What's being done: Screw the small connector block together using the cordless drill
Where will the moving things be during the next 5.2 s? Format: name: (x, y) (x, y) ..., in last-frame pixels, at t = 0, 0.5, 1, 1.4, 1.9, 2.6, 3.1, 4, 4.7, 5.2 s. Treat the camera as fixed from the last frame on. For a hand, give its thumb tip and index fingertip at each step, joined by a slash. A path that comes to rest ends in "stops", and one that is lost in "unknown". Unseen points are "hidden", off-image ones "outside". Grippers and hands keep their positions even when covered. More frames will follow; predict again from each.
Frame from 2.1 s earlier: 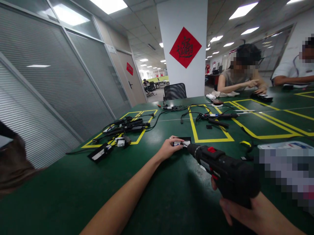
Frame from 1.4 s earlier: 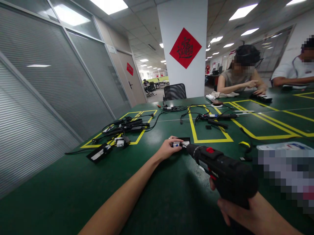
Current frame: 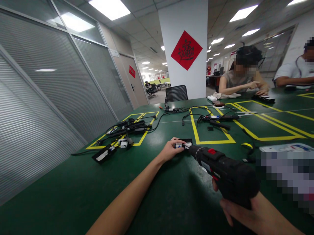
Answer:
right hand: (218, 199)/(215, 189) (218, 199)/(214, 186) (220, 201)/(218, 193) stops

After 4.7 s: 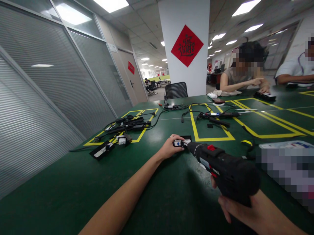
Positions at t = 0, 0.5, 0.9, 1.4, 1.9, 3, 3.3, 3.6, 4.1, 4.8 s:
black and red cordless drill: (230, 172) (230, 171) (230, 171) (231, 172) (232, 165) stops
left hand: (184, 149)/(185, 141) (185, 150)/(186, 141) (181, 144)/(185, 140) (180, 143)/(183, 140) (183, 145)/(182, 140) (180, 143)/(179, 140) (179, 142)/(180, 140) (179, 143)/(182, 140) (178, 143)/(179, 142) (169, 138)/(170, 136)
right hand: (218, 199)/(217, 191) (219, 197)/(218, 191) (219, 198)/(216, 189) (221, 197)/(212, 185) (224, 181)/(217, 171) (223, 175)/(217, 172) (223, 175)/(217, 173) (222, 176)/(219, 182) (222, 176)/(221, 182) (223, 175)/(222, 184)

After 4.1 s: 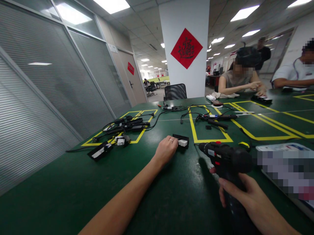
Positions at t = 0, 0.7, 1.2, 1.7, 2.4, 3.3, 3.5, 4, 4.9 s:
black and red cordless drill: (228, 165) (228, 165) (228, 165) (229, 164) (233, 165) (231, 171) (232, 169) (230, 169) (228, 167)
left hand: (176, 144)/(178, 144) (168, 140)/(169, 137) (168, 141)/(170, 138) (178, 147)/(178, 139) (180, 146)/(180, 135) (182, 147)/(181, 140) stops
right hand: (220, 177)/(218, 183) (220, 176)/(220, 185) (221, 177)/(222, 191) (223, 178)/(226, 198) (228, 181)/(229, 197) (222, 193)/(218, 182) (223, 188)/(221, 182) (226, 189)/(220, 176) (225, 186)/(219, 177)

